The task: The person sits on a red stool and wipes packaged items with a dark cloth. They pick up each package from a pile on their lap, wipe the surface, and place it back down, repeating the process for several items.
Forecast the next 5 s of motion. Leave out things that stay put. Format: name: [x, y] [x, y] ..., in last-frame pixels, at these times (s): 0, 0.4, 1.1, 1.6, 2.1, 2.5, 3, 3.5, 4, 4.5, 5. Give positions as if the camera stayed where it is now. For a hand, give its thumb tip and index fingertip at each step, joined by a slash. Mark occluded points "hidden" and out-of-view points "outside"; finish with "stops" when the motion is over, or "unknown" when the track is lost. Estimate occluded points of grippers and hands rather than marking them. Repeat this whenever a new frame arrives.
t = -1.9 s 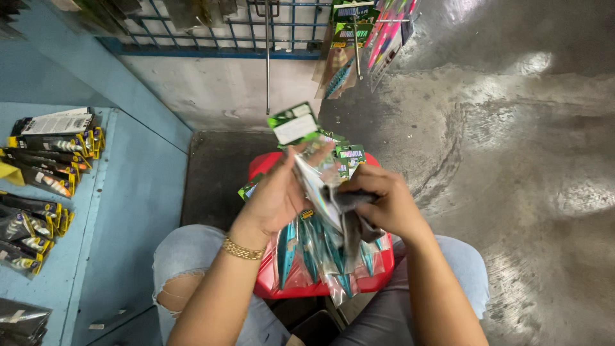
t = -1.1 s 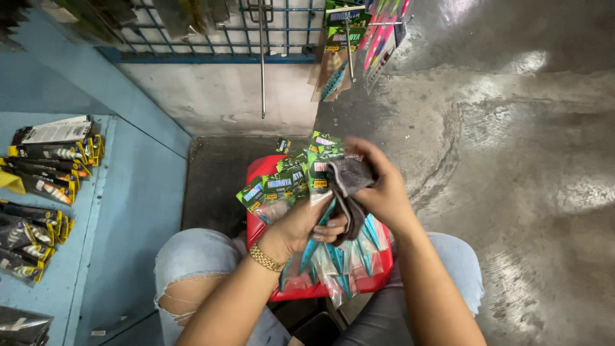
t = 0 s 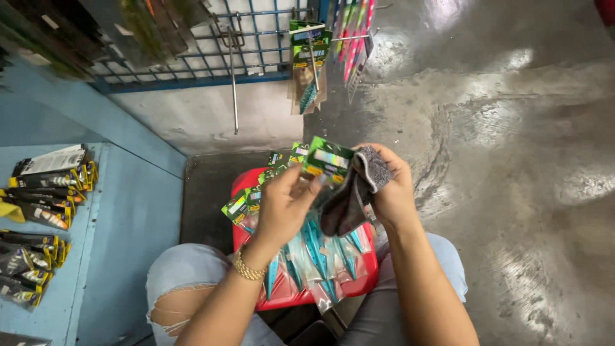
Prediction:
dark gray cloth: [354, 190] [355, 183] [350, 185] [348, 185] [349, 186] [351, 186] [357, 181] [388, 157] [353, 175] [302, 188] [317, 188]
packaged blue lure with green header: [321, 187] [324, 126] [319, 117] [317, 118] [316, 110] [316, 94] [314, 87] stops
left hand: [324, 185]/[324, 181] [323, 125]/[323, 117] [320, 114]/[322, 106] [312, 117]/[314, 111] [315, 112]/[313, 107] [314, 79]/[315, 80] [314, 91]/[299, 89] [320, 198]/[303, 173] [333, 190]/[333, 182] [299, 174]/[310, 171] [303, 172]/[304, 163]
right hand: [360, 163]/[358, 154] [355, 157]/[359, 148] [351, 160]/[355, 150] [352, 161]/[356, 151] [349, 160]/[355, 150] [348, 159]/[354, 151] [361, 153]/[364, 147] [422, 129]/[405, 122] [377, 152]/[367, 152] [301, 219]/[291, 185] [342, 169]/[348, 176]

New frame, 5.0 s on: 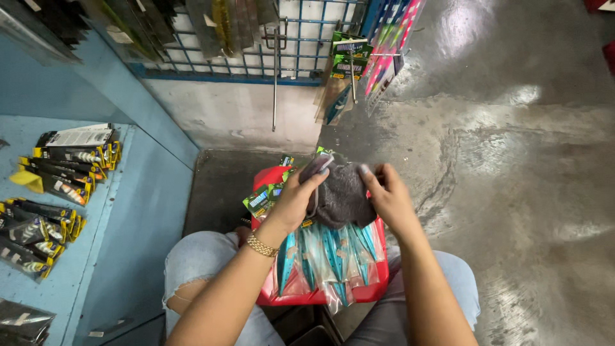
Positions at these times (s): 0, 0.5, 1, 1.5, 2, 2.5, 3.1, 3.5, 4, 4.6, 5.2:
dark gray cloth: [341, 192] [382, 172] [349, 189] [350, 176] [356, 167] [405, 159] [373, 176] [354, 188] [365, 183] [361, 190] [359, 192]
packaged blue lure with green header: [331, 242] [331, 242] [331, 242] [331, 242] [331, 242] [331, 242] [337, 217] [336, 222] [344, 215] stops
left hand: [333, 175]/[332, 167] [317, 172]/[299, 154] [342, 190]/[324, 153] [330, 189]/[308, 141] [369, 217]/[373, 206] [335, 204]/[311, 182] [333, 190]/[325, 171] [332, 195]/[338, 194] [369, 234]/[340, 175] [367, 235]/[341, 166] [364, 238]/[342, 168]
right hand: [365, 177]/[369, 184] [411, 158]/[404, 162] [375, 169]/[352, 174] [387, 174]/[398, 170] [373, 185]/[396, 156] [427, 158]/[430, 149] [390, 172]/[378, 167] [345, 199]/[364, 162] [361, 196]/[373, 164] [352, 204]/[360, 169] [346, 201]/[356, 171]

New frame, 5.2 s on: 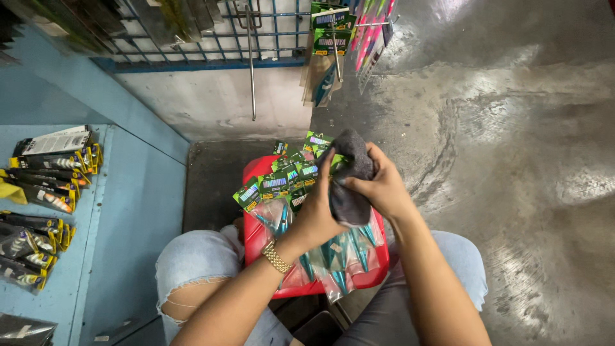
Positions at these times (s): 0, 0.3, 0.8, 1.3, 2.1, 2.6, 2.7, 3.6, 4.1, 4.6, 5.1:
dark gray cloth: [351, 178] [354, 184] [356, 175] [357, 161] [314, 169] [320, 167] [316, 166] [330, 183] [319, 202] [353, 210] [336, 197]
packaged blue lure with green header: [333, 205] [336, 205] [336, 198] [315, 186] [304, 181] [302, 183] [298, 181] [307, 190] [289, 178] [285, 178] [290, 181]
left hand: [358, 226]/[329, 155] [361, 224]/[335, 153] [359, 217]/[336, 151] [307, 174]/[319, 175] [301, 168]/[311, 168] [308, 164]/[318, 165] [298, 162]/[310, 159] [310, 171]/[319, 171] [294, 157]/[304, 157] [289, 152]/[305, 155] [289, 158]/[308, 161]
right hand: [337, 188]/[347, 155] [360, 160]/[358, 161] [369, 150]/[367, 151] [378, 162]/[366, 157] [320, 198]/[317, 183] [323, 195]/[323, 171] [321, 197]/[314, 176] [328, 191]/[326, 179] [317, 214]/[309, 204] [350, 221]/[339, 212] [335, 205]/[328, 192]

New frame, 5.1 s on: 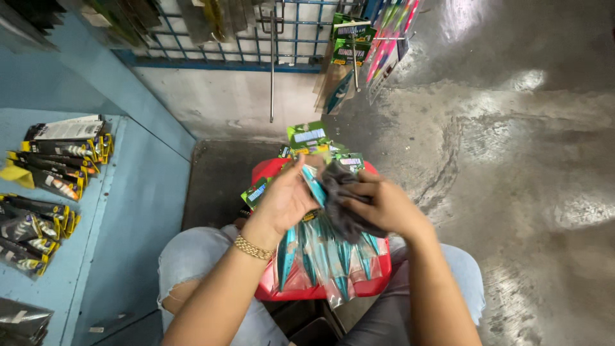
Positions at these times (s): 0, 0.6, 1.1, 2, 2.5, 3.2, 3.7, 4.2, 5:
dark gray cloth: [346, 202] [351, 188] [357, 187] [350, 190] [336, 191] [333, 198] [343, 190] [323, 208] [343, 165]
packaged blue lure with green header: [316, 181] [334, 198] [334, 200] [333, 201] [319, 192] [318, 199] [327, 196] [276, 178] [293, 147]
left hand: [304, 160]/[321, 165] [331, 174]/[347, 172] [336, 176]/[332, 143] [330, 178]/[337, 161] [305, 166]/[299, 132] [312, 176]/[315, 158] [326, 177]/[330, 163] [253, 152]/[252, 139] [316, 161]/[319, 150]
right hand: [345, 210]/[338, 196] [332, 203]/[339, 193] [335, 193]/[338, 185] [332, 197]/[334, 189] [319, 210]/[322, 205] [313, 221]/[315, 205] [325, 202]/[330, 195] [310, 226]/[321, 221] [336, 194]/[332, 166]

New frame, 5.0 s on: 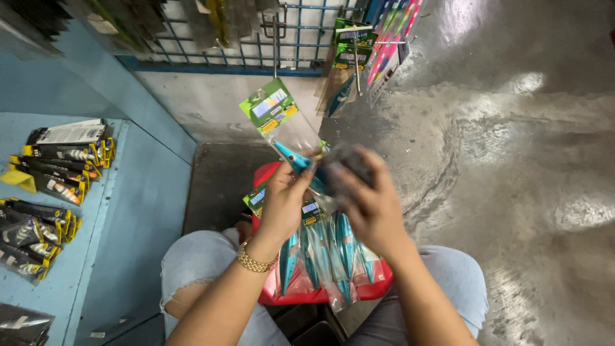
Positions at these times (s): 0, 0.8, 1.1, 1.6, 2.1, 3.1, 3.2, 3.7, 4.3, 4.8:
dark gray cloth: [346, 169] [358, 197] [355, 213] [356, 213] [355, 217] [356, 219] [357, 219] [354, 220] [358, 221] [354, 213]
packaged blue lure with green header: [296, 151] [319, 155] [330, 161] [332, 163] [337, 168] [334, 167] [335, 166] [331, 164] stops
left hand: [319, 165]/[321, 154] [339, 177]/[338, 177] [340, 186]/[339, 181] [347, 190]/[345, 187] [345, 194]/[344, 187] [343, 194]/[342, 187] [346, 192]/[344, 186] [342, 190]/[340, 191] [333, 194]/[331, 195] [341, 189]/[339, 187]
right hand: [339, 198]/[335, 170] [340, 195]/[350, 185] [347, 199]/[354, 198] [349, 199]/[356, 202] [355, 199]/[359, 206] [356, 197]/[360, 205] [355, 198]/[358, 205] [350, 199]/[355, 200] [351, 201]/[352, 200] [347, 199]/[350, 200]

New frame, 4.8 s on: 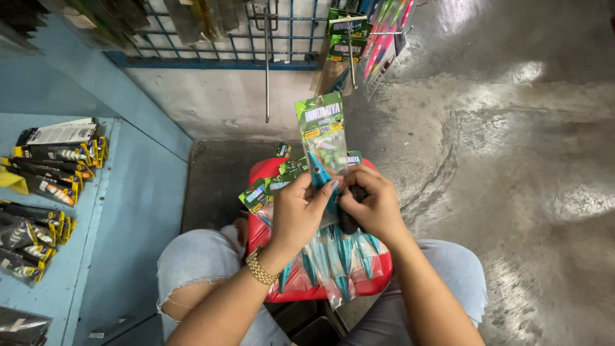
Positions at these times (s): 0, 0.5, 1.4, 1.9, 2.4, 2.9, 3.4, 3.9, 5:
dark gray cloth: [350, 210] [358, 212] [340, 193] [371, 192] [375, 181] [345, 198] [350, 190] [342, 191] [318, 199]
packaged blue lure with green header: [325, 160] [319, 160] [313, 154] [301, 153] [311, 154] [319, 161] [332, 181] [328, 183] [318, 175]
left hand: [335, 186]/[333, 184] [332, 183]/[326, 192] [323, 182]/[321, 183] [318, 178]/[319, 178] [324, 185]/[322, 189] [324, 187]/[323, 193] [333, 206]/[339, 174] [337, 201]/[342, 161] [302, 158]/[338, 158]
right hand: [342, 196]/[345, 197] [353, 191]/[349, 193] [336, 193]/[340, 190] [378, 168]/[374, 162] [374, 164]/[388, 159] [338, 188]/[338, 173] [356, 186]/[344, 170] [355, 207]/[336, 195] [328, 217]/[310, 209]

